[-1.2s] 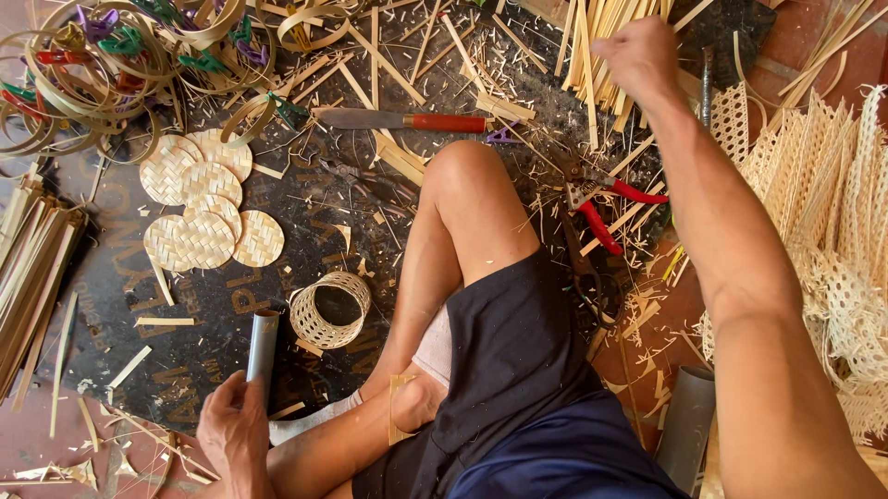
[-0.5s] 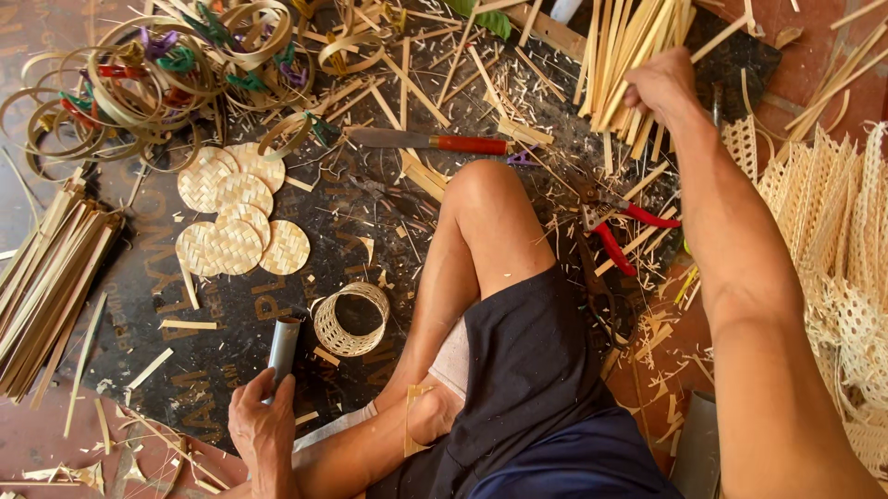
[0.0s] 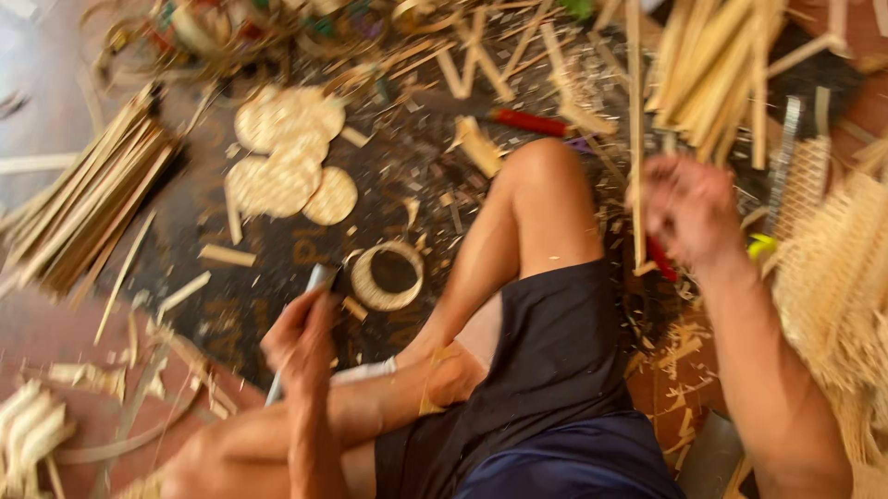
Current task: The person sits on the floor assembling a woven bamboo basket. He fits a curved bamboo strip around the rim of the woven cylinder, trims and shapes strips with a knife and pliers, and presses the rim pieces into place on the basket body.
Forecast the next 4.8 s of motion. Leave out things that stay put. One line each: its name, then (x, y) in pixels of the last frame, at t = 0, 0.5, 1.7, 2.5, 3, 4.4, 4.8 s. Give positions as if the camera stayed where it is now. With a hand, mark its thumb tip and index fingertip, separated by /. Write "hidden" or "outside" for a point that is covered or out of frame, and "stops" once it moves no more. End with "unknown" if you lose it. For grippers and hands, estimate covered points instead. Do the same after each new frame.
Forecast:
gray plastic pipe: (301, 330) (144, 376) stops
flat bamboo strip: (635, 139) (276, 369) (336, 311) (341, 324) (351, 331) (326, 334) (220, 442)
red-handled knife: (493, 116) (493, 116) (457, 322) (428, 330) (436, 327) (369, 309) (383, 307)
left hand: (327, 294)/(326, 282) (250, 367)/(233, 355) (384, 324)/(358, 305) (393, 332)/(364, 309) (377, 327)/(363, 323) (358, 327)/(309, 327) (238, 406)/(207, 411)
right hand: (636, 194)/(631, 186) (618, 182)/(613, 179) (467, 333)/(431, 301) (436, 360)/(403, 311) (450, 343)/(409, 307) (383, 330)/(336, 287) (389, 318)/(349, 279)

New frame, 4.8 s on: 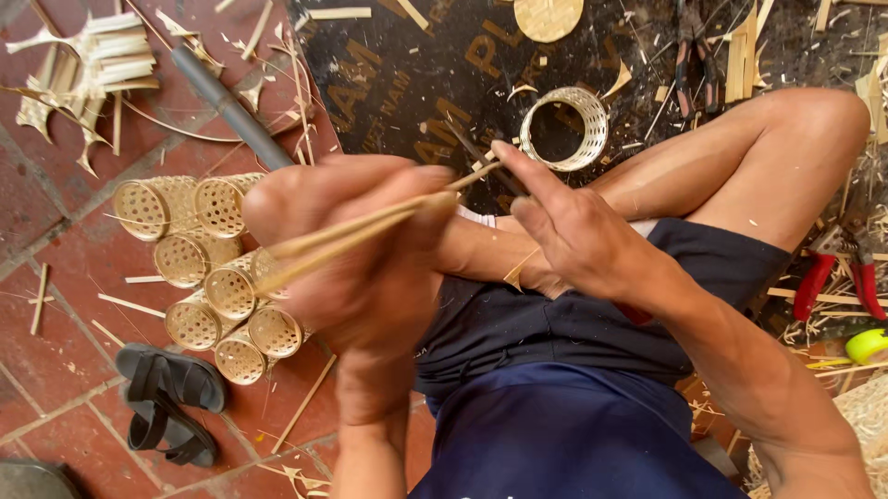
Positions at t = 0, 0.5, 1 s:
flat bamboo strip: (382, 222) (430, 47) (445, 51)
left hand: (413, 197)/(387, 183) outside outside

